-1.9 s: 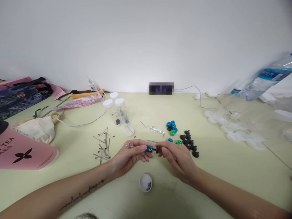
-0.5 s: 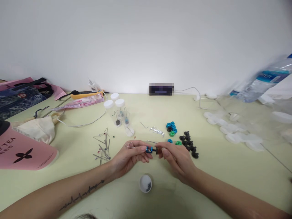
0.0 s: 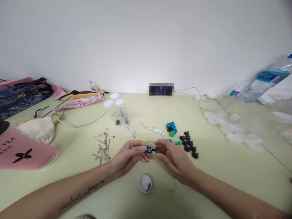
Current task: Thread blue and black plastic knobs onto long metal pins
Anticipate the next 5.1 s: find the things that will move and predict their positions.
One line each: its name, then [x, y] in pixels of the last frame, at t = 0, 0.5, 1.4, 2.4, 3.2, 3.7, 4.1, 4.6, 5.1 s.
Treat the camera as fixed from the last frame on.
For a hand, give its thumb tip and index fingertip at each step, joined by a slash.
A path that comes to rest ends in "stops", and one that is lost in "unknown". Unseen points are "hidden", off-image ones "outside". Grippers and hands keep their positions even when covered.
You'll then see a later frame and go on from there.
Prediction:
right hand: [158, 154]/[155, 147] [160, 151]/[156, 145] [163, 152]/[157, 148] [162, 151]/[155, 149] [163, 151]/[156, 150] [163, 152]/[156, 150] [161, 151]/[156, 145] [157, 153]/[157, 154] [157, 154]/[155, 153]

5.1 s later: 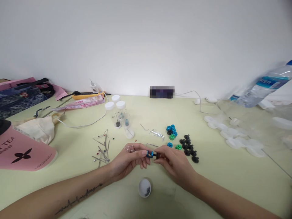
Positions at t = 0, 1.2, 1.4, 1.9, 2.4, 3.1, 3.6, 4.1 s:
right hand: [156, 157]/[155, 157] [165, 159]/[155, 150] [166, 160]/[155, 150] [166, 163]/[154, 151] [165, 161]/[154, 150] [165, 160]/[155, 151] stops

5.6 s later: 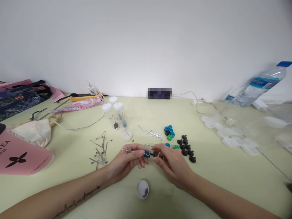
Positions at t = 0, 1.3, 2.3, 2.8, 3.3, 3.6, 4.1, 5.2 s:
metal pin assembly with blue and black knobs: [148, 153] [149, 153] [147, 148] stops
left hand: [145, 152]/[148, 154] [145, 149]/[148, 151] [144, 146]/[147, 147] stops
right hand: [154, 157]/[153, 153] [155, 154]/[153, 153] [164, 149]/[153, 143] [163, 151]/[151, 144] [163, 150]/[151, 144] [163, 151]/[151, 145] stops

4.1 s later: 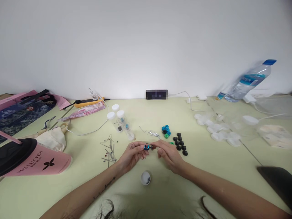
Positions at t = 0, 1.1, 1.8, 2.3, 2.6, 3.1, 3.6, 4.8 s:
right hand: [159, 149]/[150, 146] [159, 149]/[151, 146] [153, 153]/[150, 150] [158, 154]/[151, 147] [159, 153]/[152, 147] stops

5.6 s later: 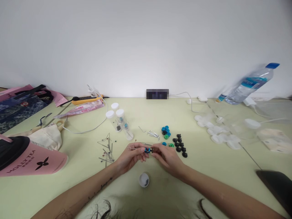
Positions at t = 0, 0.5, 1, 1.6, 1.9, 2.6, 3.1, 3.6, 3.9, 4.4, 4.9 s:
right hand: [153, 154]/[151, 150] [154, 153]/[150, 150] [153, 156]/[149, 152] [157, 151]/[151, 151] [154, 153]/[155, 158] [153, 155]/[153, 155] [153, 156]/[151, 154] [153, 156]/[150, 152] [152, 158]/[153, 158] stops

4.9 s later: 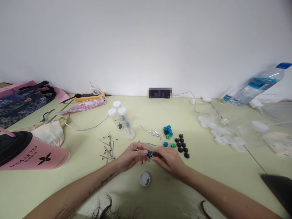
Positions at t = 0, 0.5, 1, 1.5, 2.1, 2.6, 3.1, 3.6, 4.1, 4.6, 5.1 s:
right hand: [153, 158]/[153, 156] [154, 155]/[151, 151] [154, 155]/[151, 152] [153, 157]/[154, 156] [154, 156]/[150, 151] [153, 157]/[151, 153] [155, 155]/[153, 150] [154, 155]/[152, 150] [157, 153]/[154, 151] [158, 151]/[154, 152] [155, 154]/[150, 150]

